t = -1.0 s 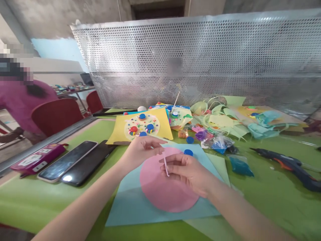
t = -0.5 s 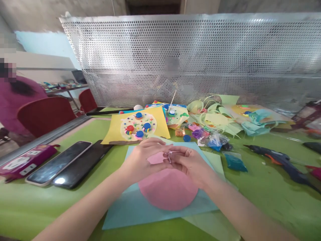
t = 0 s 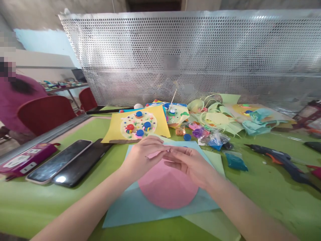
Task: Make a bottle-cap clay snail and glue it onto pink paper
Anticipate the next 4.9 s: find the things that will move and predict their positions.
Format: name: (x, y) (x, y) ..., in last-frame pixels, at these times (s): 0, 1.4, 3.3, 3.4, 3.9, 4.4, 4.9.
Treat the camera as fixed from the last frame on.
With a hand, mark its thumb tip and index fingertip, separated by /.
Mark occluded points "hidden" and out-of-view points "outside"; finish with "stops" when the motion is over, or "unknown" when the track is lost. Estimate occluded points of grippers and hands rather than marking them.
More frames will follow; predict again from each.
blue bottle-cap snail with purple clay body: (185, 151) (185, 151) (185, 151) (185, 151) (187, 149) (189, 153) (188, 157)
left hand: (164, 150)/(171, 150) (170, 154)/(169, 131) (161, 166)/(178, 152) (161, 167)/(176, 152) (166, 167)/(175, 152) (170, 182)/(176, 156) (158, 165)/(171, 154)

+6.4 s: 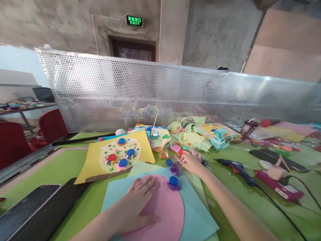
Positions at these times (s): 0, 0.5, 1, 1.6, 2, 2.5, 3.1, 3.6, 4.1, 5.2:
purple clay in clear plastic bag: (175, 169) (177, 151) (178, 149) (159, 183) (162, 188) (168, 190) (165, 187) (165, 191) (178, 161) (168, 184)
left hand: (160, 220)/(159, 182) (151, 196)/(160, 185) (155, 194)/(161, 191) (158, 190)/(151, 201) (158, 190)/(158, 201) (153, 189)/(151, 202) (151, 189)/(134, 157) (151, 187)/(131, 156) (139, 166)/(123, 151) (152, 185)/(141, 156)
right hand: (180, 160)/(182, 156) (186, 149)/(185, 151) (183, 147)/(182, 151) (156, 194)/(167, 196) (168, 182)/(171, 190) (162, 194)/(159, 193) (161, 187)/(160, 189) (158, 194)/(158, 193) (171, 165)/(174, 163) (160, 193)/(162, 186)

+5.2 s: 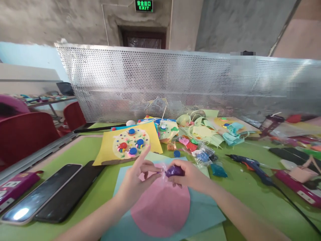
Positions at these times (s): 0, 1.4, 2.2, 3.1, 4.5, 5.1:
purple clay in clear plastic bag: (174, 172) (191, 149) (191, 152) stops
small bit of purple clay: hidden (157, 162) hidden (161, 179) (165, 176) hidden
left hand: (158, 172)/(148, 145) (157, 167)/(148, 147) (160, 166)/(158, 158) (165, 177)/(159, 162) (164, 172)/(162, 162) (165, 173)/(163, 163)
right hand: (167, 180)/(168, 174) (186, 149)/(187, 147) (164, 178)/(162, 162) (166, 177)/(163, 181) (169, 175)/(167, 175) (169, 174)/(169, 175)

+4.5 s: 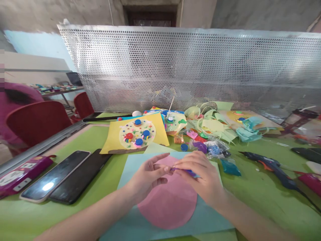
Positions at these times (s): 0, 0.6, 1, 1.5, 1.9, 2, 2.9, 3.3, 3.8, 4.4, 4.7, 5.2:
blue bottle-cap snail with purple clay body: (191, 173) (191, 173) (191, 173) (191, 173) (191, 173) (191, 173) (191, 173) (191, 173) (191, 173) (186, 168) hidden hidden
left hand: (172, 166)/(169, 155) (173, 167)/(169, 156) (172, 166)/(169, 155) (168, 160)/(168, 153) (170, 167)/(166, 153) (171, 168)/(165, 153) (170, 167)/(170, 158) (170, 170)/(170, 160) (172, 175)/(169, 155) (175, 184)/(184, 163) (184, 202)/(188, 167) (188, 204)/(193, 169)
right hand: (176, 169)/(175, 170) (176, 169)/(177, 170) (177, 169)/(170, 166) (182, 163)/(176, 165) (188, 157)/(192, 161) (191, 155)/(196, 163) (223, 171)/(226, 175) (236, 177)/(235, 178) (197, 177)/(213, 179) (175, 188)/(193, 188) (172, 184)/(191, 185) (174, 180)/(184, 180)

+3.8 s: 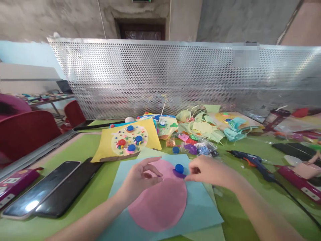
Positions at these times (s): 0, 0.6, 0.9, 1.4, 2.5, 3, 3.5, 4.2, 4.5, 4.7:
blue bottle-cap snail with purple clay body: (179, 171) (176, 170) hidden hidden (178, 173) (179, 170) (178, 160) (169, 171) stops
small bit of purple clay: hidden hidden hidden hidden (169, 184) (160, 169) (157, 165) (160, 167) (161, 164) (161, 163)
left hand: (162, 178)/(160, 159) (164, 187)/(172, 165) (171, 202)/(175, 169) (176, 204)/(178, 170) (168, 187)/(162, 157) (163, 172)/(155, 152) (161, 167)/(152, 151) (160, 165)/(153, 149) (153, 161)/(151, 149) (153, 162)/(151, 149)
right hand: (187, 178)/(201, 179) (165, 191)/(183, 189) (163, 187)/(181, 186) (165, 183)/(175, 182) (166, 191)/(167, 165) (179, 168)/(178, 163) (179, 162)/(177, 155) (171, 174)/(169, 164) stops

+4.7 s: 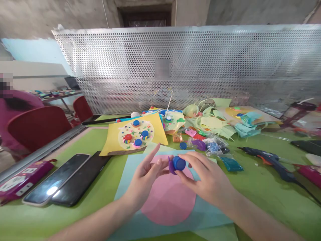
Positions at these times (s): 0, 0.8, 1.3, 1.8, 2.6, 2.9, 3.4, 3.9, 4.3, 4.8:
blue bottle-cap snail with purple clay body: (178, 164) (179, 162) (181, 161) (179, 161) (176, 169) (177, 167) (202, 154) stops
left hand: (161, 157)/(158, 144) (168, 163)/(156, 145) (168, 164)/(156, 142) (120, 128)/(116, 117) (158, 159)/(158, 137) (155, 154)/(152, 133) (161, 176)/(170, 166) (225, 179)/(226, 165) (222, 179)/(228, 167) (194, 170)/(186, 154)
right hand: (181, 167)/(179, 158) (182, 167)/(180, 156) (184, 165)/(183, 155) (183, 167)/(181, 156) (179, 173)/(177, 161) (179, 173)/(178, 161) (202, 153)/(201, 153) (208, 139)/(206, 141) (209, 136)/(207, 138) (203, 158)/(202, 153)

